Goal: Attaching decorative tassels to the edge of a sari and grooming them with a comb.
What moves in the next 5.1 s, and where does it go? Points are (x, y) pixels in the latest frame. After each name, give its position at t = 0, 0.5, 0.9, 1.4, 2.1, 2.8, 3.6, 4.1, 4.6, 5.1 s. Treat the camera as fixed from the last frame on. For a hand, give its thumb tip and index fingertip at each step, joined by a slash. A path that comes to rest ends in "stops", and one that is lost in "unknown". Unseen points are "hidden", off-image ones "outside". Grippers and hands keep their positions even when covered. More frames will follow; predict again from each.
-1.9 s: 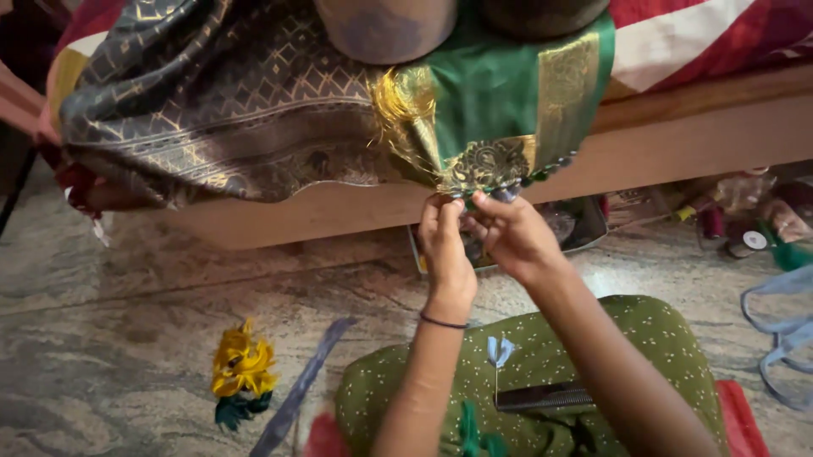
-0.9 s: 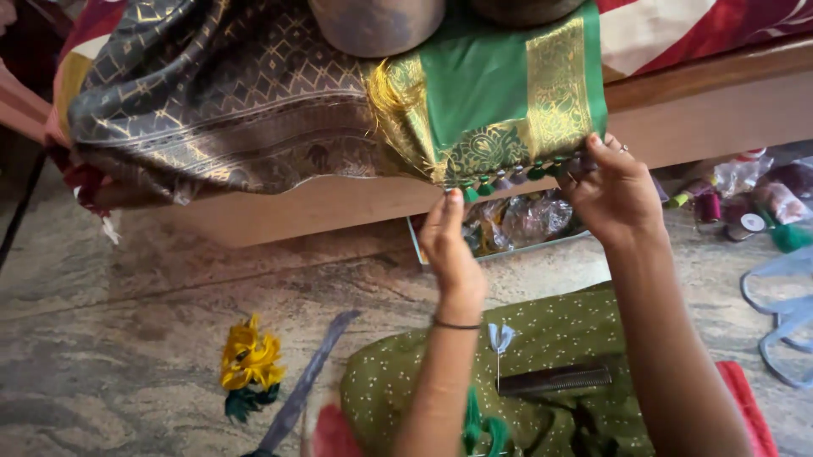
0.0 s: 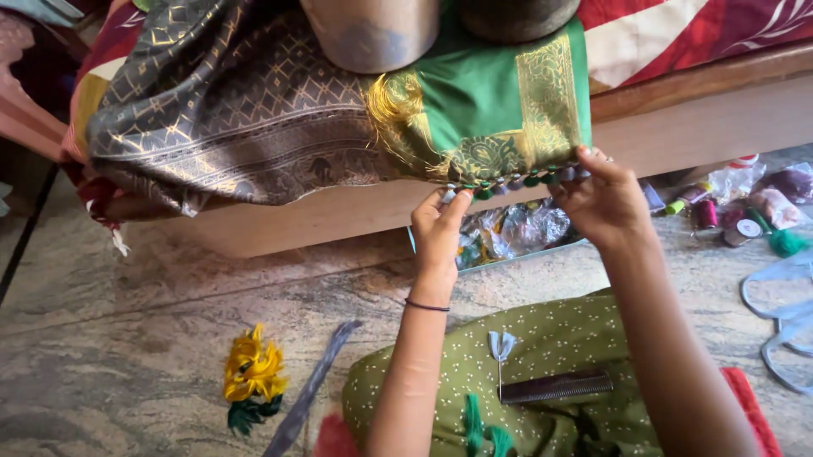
green and grey sari with gold border: (375, 108) (376, 111) (364, 112) (357, 113) (361, 109) (365, 111) (365, 110) (365, 110) (362, 108) (371, 117)
left hand: (467, 194)/(470, 189) (468, 194)/(468, 185) (396, 184)/(428, 167) (440, 190)/(448, 188) (426, 172)/(437, 179) (444, 188)/(451, 181) (446, 186)/(456, 185) (470, 192)/(470, 192) (441, 179)/(468, 176) (472, 204)/(473, 193)
right hand: (582, 153)/(580, 151) (487, 200)/(495, 180) (548, 168)/(541, 166) (587, 131)/(581, 135) (604, 119)/(603, 118) (603, 126)/(596, 123) (600, 127)/(597, 128) (602, 123)/(602, 125) (598, 123)/(586, 122) (618, 114)/(609, 113)

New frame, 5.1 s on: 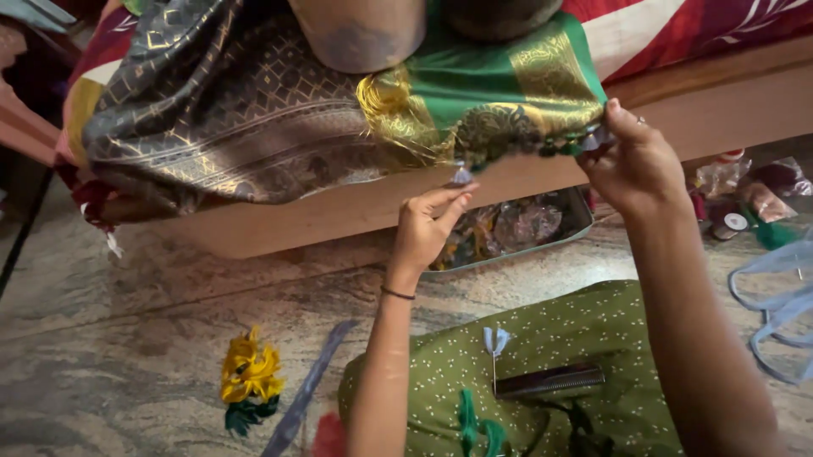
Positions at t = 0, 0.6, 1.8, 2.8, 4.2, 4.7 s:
green and grey sari with gold border: (362, 112) (358, 115) (353, 100) (353, 103) (518, 154) (518, 154)
left hand: (465, 198)/(467, 187) (450, 181)/(457, 187) (461, 174)/(464, 171) (467, 181)/(472, 184) unknown
right hand: (611, 107)/(602, 106) (600, 113)/(587, 112) (593, 116)/(578, 116) (590, 124)/(575, 126) (561, 393)/(564, 374) (584, 394)/(580, 370)

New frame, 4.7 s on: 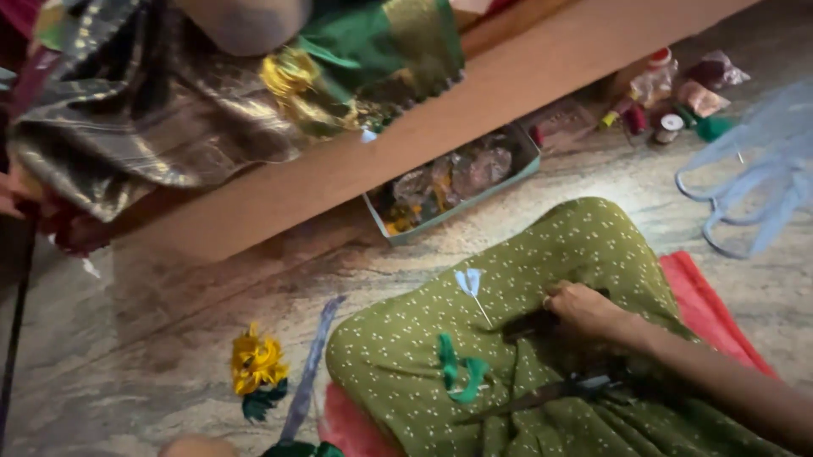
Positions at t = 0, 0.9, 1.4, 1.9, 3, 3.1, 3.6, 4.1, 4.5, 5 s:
dark brown comb: (531, 325) (569, 331) (569, 331) (569, 331) (569, 331) (569, 331) (569, 331) (569, 331) (537, 325) (627, 249)
long light blue thread skein: hidden (802, 238) (764, 234) (755, 226) (704, 228) (682, 245) (554, 244) (560, 257) (553, 258) (552, 265)
right hand: (558, 327)/(552, 305) (702, 274)/(701, 269) (696, 269)/(698, 265) (694, 259)/(695, 258) (775, 212)/(767, 207) (704, 225)/(693, 208) (623, 254)/(614, 261) (676, 253)/(665, 255) (562, 330)/(556, 308) (638, 277)/(633, 262)

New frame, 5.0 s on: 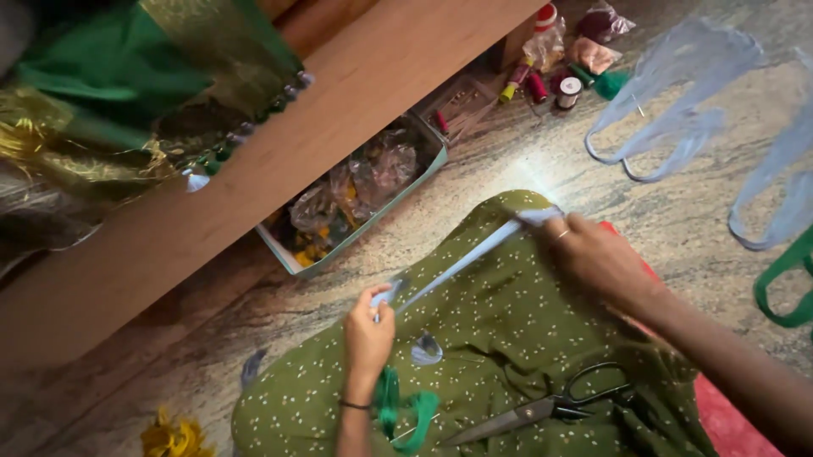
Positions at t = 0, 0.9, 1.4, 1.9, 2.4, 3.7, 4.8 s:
dark brown comb: (540, 218) (507, 243) (547, 176) (527, 219) hidden (540, 204) (537, 191)
long light blue thread skein: (457, 264) (457, 272) (447, 272) stops
left hand: (380, 301)/(383, 286) (393, 318)/(393, 302) (363, 332)/(364, 314) (374, 329)/(376, 312) (372, 333)/(375, 317) (371, 341)/(371, 341) (372, 340)/(372, 338)
right hand: (558, 248)/(549, 232) (551, 255)/(541, 239) (562, 214)/(561, 207) (545, 242)/(535, 219) (541, 232)/(528, 213) (548, 208)/(536, 195) (560, 225)/(552, 203)

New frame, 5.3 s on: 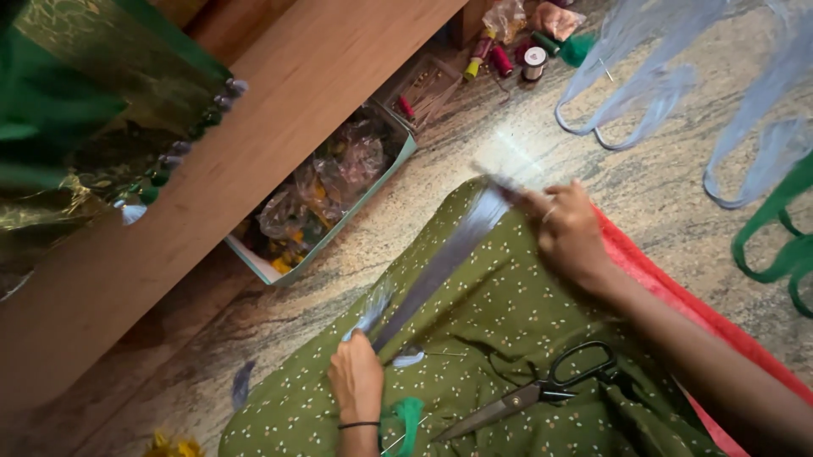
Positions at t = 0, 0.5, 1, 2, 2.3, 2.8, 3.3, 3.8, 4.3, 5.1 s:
dark brown comb: (506, 185) (522, 171) (541, 176) (473, 340) stops
long light blue thread skein: (432, 275) (430, 272) (430, 272) (432, 291) (334, 384) (314, 396) (316, 395) (321, 407) (312, 393) (328, 363)
left hand: (361, 348)/(361, 346) (359, 347)/(361, 347) (359, 348)/(361, 347) (349, 349)/(332, 314) (242, 397)/(224, 371) outside outside (440, 302)/(425, 292) (431, 304)/(427, 294) (394, 274)/(390, 271)
right hand: (542, 210)/(531, 186) (555, 200)/(548, 179) (567, 202)/(555, 186) (400, 369)/(373, 345) (430, 334)/(427, 341) (459, 294)/(461, 304) (448, 288)/(446, 295) (443, 298)/(437, 303) (445, 282)/(442, 287) (401, 94)/(392, 91)

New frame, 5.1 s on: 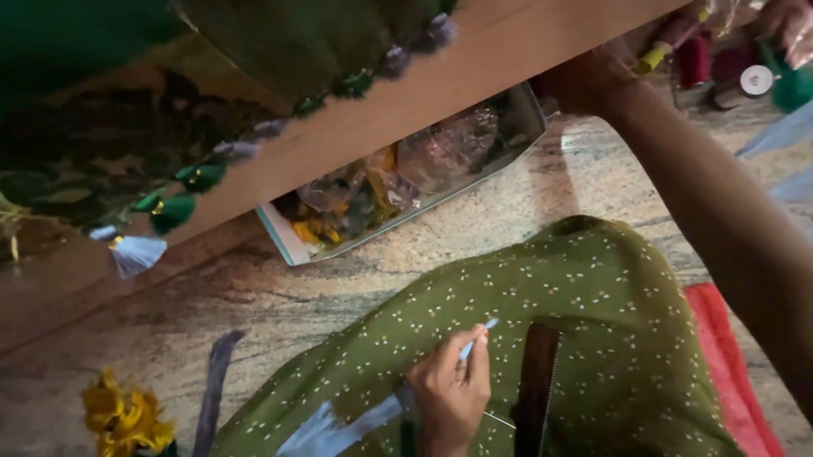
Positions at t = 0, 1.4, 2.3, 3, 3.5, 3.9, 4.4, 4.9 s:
long light blue thread skein: (368, 421) outside outside outside outside outside outside outside
sewing needle: hidden (584, 279) outside outside outside outside outside outside
left hand: (481, 335)/(477, 328) (446, 378)/(447, 366) outside outside outside outside outside outside
right hand: (551, 81)/(539, 72) (624, 295)/(631, 291) outside outside outside outside outside outside

